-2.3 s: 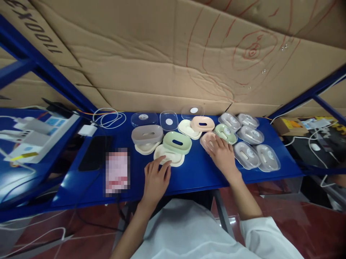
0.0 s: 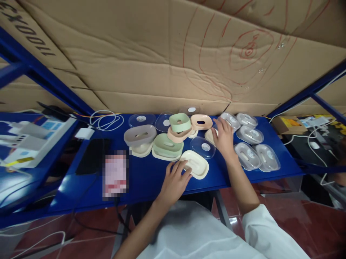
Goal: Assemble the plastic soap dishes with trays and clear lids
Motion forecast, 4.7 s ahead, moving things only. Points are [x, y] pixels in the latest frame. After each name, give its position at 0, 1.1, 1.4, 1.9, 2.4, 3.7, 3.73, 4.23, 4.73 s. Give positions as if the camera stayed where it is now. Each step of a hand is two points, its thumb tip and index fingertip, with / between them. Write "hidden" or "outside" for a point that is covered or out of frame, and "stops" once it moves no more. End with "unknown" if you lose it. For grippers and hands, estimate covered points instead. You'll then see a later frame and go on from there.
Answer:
cream tray: [195, 164] [175, 120] [164, 119] stops
cream tray: [210, 136] [216, 136] [213, 133] [174, 113] stops
grey soap dish shell: [230, 121] [230, 121] [230, 121] [225, 119] [222, 132] [163, 141] [164, 140] [196, 140] [196, 140]
cream tray: hidden hidden hidden hidden hidden [160, 152] [160, 152] [150, 134] [142, 119]
left hand: [190, 175]/[191, 171] [173, 133]/[175, 124] [179, 155]/[180, 144] [180, 174]/[185, 165] [185, 174]/[185, 162] [169, 154]/[146, 137] [168, 153]/[144, 136] unknown
right hand: [211, 130]/[212, 121] [216, 144]/[215, 142] [215, 133]/[212, 133] [221, 118]/[226, 110] [218, 137]/[226, 130] [177, 152]/[168, 144] [181, 147]/[172, 140] [215, 140]/[210, 131] [232, 161]/[234, 149]

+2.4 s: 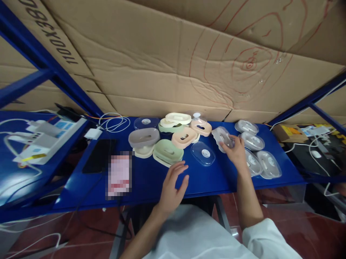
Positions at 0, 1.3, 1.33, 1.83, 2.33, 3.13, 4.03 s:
grey soap dish shell: [223, 137] [167, 144] [169, 143] [199, 144] stops
cream tray: hidden [164, 154] [165, 154] [155, 136] [148, 122] [144, 120] [144, 120]
grey soap dish shell: [253, 163] [253, 163] [253, 163] [253, 163] [247, 161] [195, 177] [163, 156]
clear lid with sticker: [254, 161] [254, 161] [254, 161] [254, 161] [248, 159] [209, 165] [196, 135]
left hand: [187, 176]/[188, 165] [173, 156]/[152, 139] [172, 154]/[151, 137] unknown
right hand: [220, 142]/[228, 136] [181, 154]/[173, 147] [185, 149]/[176, 143] [216, 144]/[212, 136] [233, 166]/[235, 155] [213, 182]/[210, 157] [174, 176]/[167, 161]

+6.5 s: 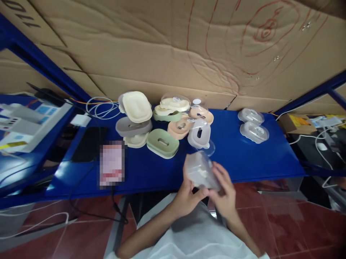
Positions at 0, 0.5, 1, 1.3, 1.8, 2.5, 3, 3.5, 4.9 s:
grey soap dish shell: [199, 171] [145, 172] [132, 153] [163, 118] [149, 116] [151, 134] [144, 135] [137, 91] [141, 105]
clear lid with sticker: [205, 168] [162, 132] stops
cream tray: hidden [150, 171] [143, 172] [144, 165] [159, 135] [172, 104] stops
grey soap dish shell: [254, 132] [254, 132] [254, 132] [254, 132] [254, 132] [250, 136] [240, 145] [237, 147] [227, 146]
clear lid with sticker: [255, 131] [255, 131] [255, 131] [255, 131] [255, 131] [251, 134] [242, 143] [239, 146] [230, 144]
left hand: [205, 190]/[199, 164] [146, 181]/[149, 163] [131, 175]/[147, 155] [128, 175]/[143, 153] [151, 164]/[138, 142] [167, 152]/[163, 141] [151, 151]/[147, 139] [134, 104]/[128, 96] [131, 121]/[116, 112]
right hand: [214, 184]/[217, 167] [158, 147]/[156, 133] [160, 168]/[152, 160] [171, 135]/[168, 125] [165, 145]/[154, 137] [244, 138]/[251, 132] [237, 150]/[243, 142] [233, 154]/[239, 144] [231, 151]/[237, 141]

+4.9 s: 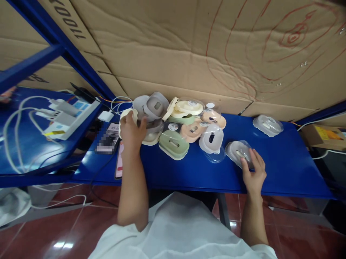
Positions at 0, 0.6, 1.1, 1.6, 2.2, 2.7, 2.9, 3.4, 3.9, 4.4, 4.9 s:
cream tray: [127, 117] [151, 128] [158, 164] [168, 170] [176, 171] stops
grey soap dish shell: [238, 153] [236, 153] [233, 157] [222, 155] [232, 160] [241, 133] [207, 106] [195, 115] stops
clear lid with sticker: [242, 152] [239, 152] [237, 155] [192, 105] [189, 102] stops
cream tray: hidden hidden hidden hidden hidden [224, 159] [224, 159] [235, 164] [199, 106] [202, 109] [202, 109]
grey soap dish shell: [268, 126] [268, 126] [268, 126] [268, 126] [268, 126] [268, 126] [268, 126] [268, 126] [268, 126] [268, 126] [260, 127]
clear lid with sticker: [269, 124] [269, 124] [269, 124] [269, 124] [269, 124] [269, 124] [269, 124] [269, 124] [269, 124] [278, 124] [276, 129]
left hand: [147, 119]/[135, 111] [159, 143]/[159, 128] [148, 187]/[169, 172] [157, 191]/[175, 183] [176, 188]/[184, 185] [178, 187]/[184, 184] [178, 187]/[184, 183] [179, 186]/[184, 183] stops
right hand: [242, 159]/[249, 150] [238, 160]/[244, 150] [226, 167]/[233, 156] [198, 120]/[197, 103] [232, 168]/[235, 157] [229, 144]/[234, 135] [205, 121]/[202, 110] [236, 174]/[238, 165] [214, 121]/[213, 110] [260, 135]/[269, 132] [259, 132]/[267, 129]

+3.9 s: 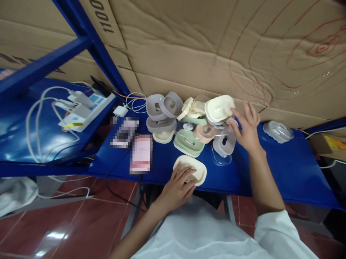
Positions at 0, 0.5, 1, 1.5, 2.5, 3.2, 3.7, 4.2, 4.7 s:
grey soap dish shell: [224, 142] [224, 142] [224, 142] [224, 142] [224, 142] [224, 142] [224, 142] [224, 142] [237, 155]
cream tray: [190, 170] [190, 170] [190, 170] [191, 170] [191, 170] [191, 170] [193, 171] [191, 172] [197, 172]
grey soap dish shell: [277, 132] [277, 132] [270, 132] [265, 132] [251, 128] [248, 118] [244, 126] stops
clear lid with sticker: [279, 130] [289, 131] [287, 136] [273, 134] [240, 146] stops
left hand: [194, 186]/[198, 183] [194, 186]/[198, 182] [194, 185]/[199, 181] [195, 186]/[198, 181] [196, 185]/[199, 181] [196, 184]/[199, 181] [197, 187]/[203, 180] [182, 183]/[190, 175] [189, 182]/[195, 174]
right hand: [231, 124]/[231, 113] [270, 140]/[279, 138] [269, 138]/[277, 135] [282, 137]/[282, 134] [246, 137]/[251, 129] [245, 135]/[247, 125] [246, 163]/[245, 153] [222, 167]/[226, 156] [246, 171]/[246, 164]

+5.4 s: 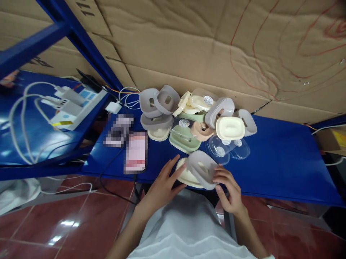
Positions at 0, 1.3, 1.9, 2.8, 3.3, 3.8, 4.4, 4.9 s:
grey soap dish shell: [203, 169] [195, 164] [194, 166] [193, 168] [193, 166] [195, 167] [194, 169] [218, 155]
clear lid with sticker: [223, 143] [223, 143] [223, 143] [223, 143] [218, 143] [198, 159] [193, 166] [223, 154]
grey soap dish shell: [219, 111] [219, 111] [219, 111] [284, 149] [274, 147] stops
left hand: [183, 182]/[186, 165] [184, 180]/[189, 166] [186, 180]/[191, 172] [185, 180]/[190, 175] [185, 179]/[188, 170] [184, 179]/[185, 160] [184, 179]/[186, 163] [190, 180]/[190, 162]
right hand: [218, 187]/[213, 183] [199, 186]/[191, 178] [201, 183]/[193, 177] [295, 149]/[291, 153] [225, 155]/[221, 143] [211, 174]/[206, 161] [201, 182]/[194, 174] [226, 172]/[233, 163]

